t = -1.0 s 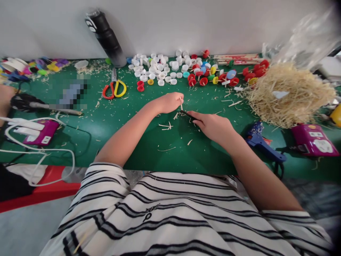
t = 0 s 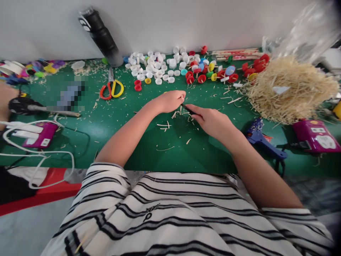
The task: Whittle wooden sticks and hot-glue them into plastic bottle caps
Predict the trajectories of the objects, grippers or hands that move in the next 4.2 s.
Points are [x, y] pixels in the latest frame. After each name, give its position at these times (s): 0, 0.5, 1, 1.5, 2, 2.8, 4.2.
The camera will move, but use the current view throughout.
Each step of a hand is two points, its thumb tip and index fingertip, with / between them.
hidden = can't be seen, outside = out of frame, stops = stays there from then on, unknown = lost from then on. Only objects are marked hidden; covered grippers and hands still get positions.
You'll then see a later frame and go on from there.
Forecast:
red utility knife: [192, 112] [192, 114] [191, 114] [191, 113] [190, 116] [190, 117] [194, 120]
right hand: [194, 115]/[187, 106] [194, 116]/[187, 106] [193, 117]/[187, 107] [191, 114]/[185, 105] [192, 118]/[187, 109] [192, 118]/[187, 109] [196, 121]/[190, 114]

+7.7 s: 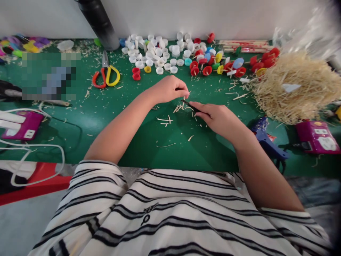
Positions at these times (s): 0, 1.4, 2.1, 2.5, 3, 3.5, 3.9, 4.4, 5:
red utility knife: [197, 110] [195, 110] [198, 117] [199, 117] [199, 115] [200, 112] [198, 111] stops
right hand: [198, 113]/[189, 103] [196, 112]/[187, 103] [203, 120]/[193, 111] [203, 119]/[194, 110] [203, 118]/[194, 108] [202, 113]/[193, 105] [199, 111]/[191, 103] [201, 113]/[192, 104] [202, 115]/[193, 105]

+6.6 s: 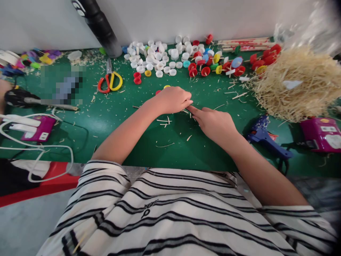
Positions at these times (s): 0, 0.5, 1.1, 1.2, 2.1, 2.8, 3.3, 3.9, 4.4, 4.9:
right hand: [196, 117]/[189, 107] [194, 116]/[187, 108] [200, 119]/[192, 110] [202, 118]/[193, 109] [202, 118]/[192, 110] [204, 116]/[195, 107] [200, 117]/[193, 109] stops

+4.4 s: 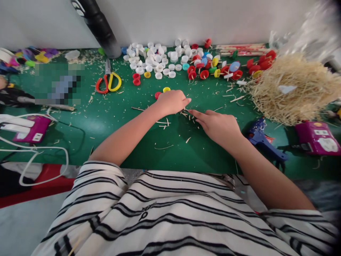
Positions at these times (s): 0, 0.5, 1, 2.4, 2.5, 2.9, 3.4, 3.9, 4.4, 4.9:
red utility knife: [195, 117] [196, 117] [200, 118] [195, 118] [195, 118] [198, 116] [197, 113] [198, 115] [198, 114] [204, 120]
left hand: [189, 100]/[180, 109] [190, 100]/[179, 109] [193, 99]/[180, 109] [195, 100]/[183, 108] [193, 100]/[182, 109] [190, 101]/[181, 110] [188, 101]/[181, 109] [189, 103]/[184, 109] [191, 103]/[184, 110] [186, 87]/[181, 92]

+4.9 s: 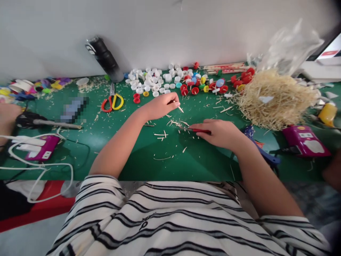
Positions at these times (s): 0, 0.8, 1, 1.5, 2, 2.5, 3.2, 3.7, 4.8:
short wooden stick: [180, 108] [192, 116] [195, 117] [192, 112] [193, 117] [182, 132] [185, 136] stops
red utility knife: [198, 130] [196, 138] stops
blue hot glue gun: [257, 146] [257, 146] [257, 146] [257, 146] [249, 147] [216, 150] [204, 156] [208, 160] [209, 160]
left hand: [178, 103]/[174, 107] [191, 117]/[189, 116] [194, 118]/[191, 118] [191, 114]/[188, 115] [190, 118]/[187, 119] [180, 134]/[179, 134] [184, 139]/[182, 139] stops
right hand: [199, 131]/[190, 127] [201, 120]/[195, 121] [204, 119]/[202, 124] [213, 119]/[207, 111] [253, 155]/[253, 147] [228, 159]/[222, 145] [214, 162]/[207, 150] [218, 166]/[209, 154] [218, 167]/[211, 154]

